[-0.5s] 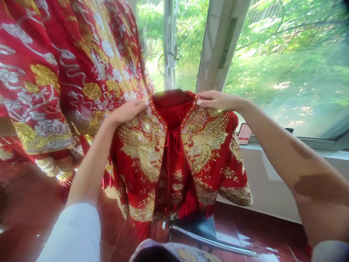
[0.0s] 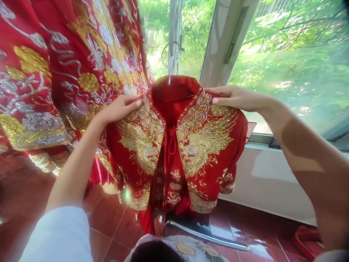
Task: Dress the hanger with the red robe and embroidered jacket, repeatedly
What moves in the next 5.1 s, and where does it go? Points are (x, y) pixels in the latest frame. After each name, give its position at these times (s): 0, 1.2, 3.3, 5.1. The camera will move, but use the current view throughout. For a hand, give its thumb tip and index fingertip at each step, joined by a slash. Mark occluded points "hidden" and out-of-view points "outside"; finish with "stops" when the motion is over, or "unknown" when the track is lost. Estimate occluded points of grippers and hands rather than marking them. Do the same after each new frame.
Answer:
red jacket with gold phoenix embroidery: (173, 144) (181, 140) (177, 139) (178, 139)
left hand: (139, 102)/(130, 110) (173, 179)/(175, 183) (173, 207)/(171, 206) (171, 202)/(170, 203)
right hand: (209, 101)/(203, 105) (175, 178)/(177, 154) (179, 204)/(183, 199) (175, 203)/(173, 217)

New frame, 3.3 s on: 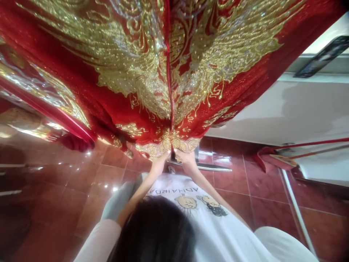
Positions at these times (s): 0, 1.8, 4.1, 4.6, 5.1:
red jacket with gold phoenix embroidery: (172, 73) (174, 73) (167, 77) (167, 75) (164, 71)
left hand: (168, 151)/(166, 151) (167, 148)/(166, 148) (161, 149)/(158, 150) (20, 20)/(14, 1) outside
right hand: (175, 149)/(178, 144) (170, 149)/(169, 159) outside outside outside/(191, 15)

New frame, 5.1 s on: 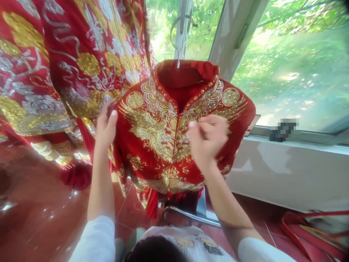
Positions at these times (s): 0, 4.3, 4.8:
red jacket with gold phoenix embroidery: (176, 135) hidden (181, 208)
red pleated robe skirt with drawstring: (172, 200) (182, 135) (175, 136)
left hand: (116, 111)/(117, 102) (168, 131)/(169, 131) (169, 130)/(171, 125)

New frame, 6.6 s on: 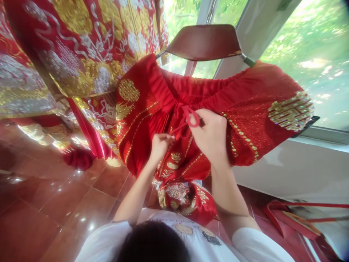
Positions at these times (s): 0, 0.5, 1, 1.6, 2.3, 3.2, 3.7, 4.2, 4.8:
red pleated robe skirt with drawstring: (191, 124) (195, 125) (196, 125) (193, 124) (197, 124) (201, 121) (202, 122) (199, 129) (184, 129)
left hand: (175, 137)/(173, 142) (163, 142)/(161, 144) (182, 125)/(178, 119) (165, 134)/(165, 138) (171, 144)/(174, 147) (193, 147)/(192, 147) (196, 232)/(188, 209) (174, 120)/(172, 102) (104, 82)/(109, 68)
right hand: (190, 116)/(191, 126) (175, 179)/(173, 190) unknown

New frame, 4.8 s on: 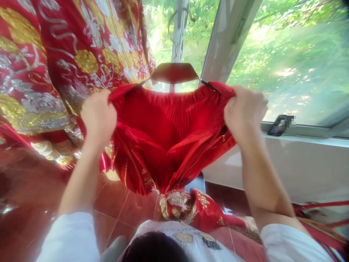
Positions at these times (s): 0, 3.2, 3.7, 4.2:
red pleated robe skirt with drawstring: (172, 135) hidden (170, 146) (179, 149)

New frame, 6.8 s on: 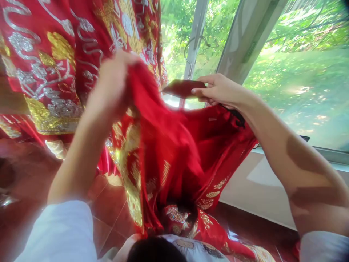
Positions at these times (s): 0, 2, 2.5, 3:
red pleated robe skirt with drawstring: (177, 149) (191, 158) (199, 157) (192, 151)
left hand: (140, 66)/(151, 85) (155, 103)/(151, 105) (156, 100)/(152, 103) (158, 97)/(155, 101)

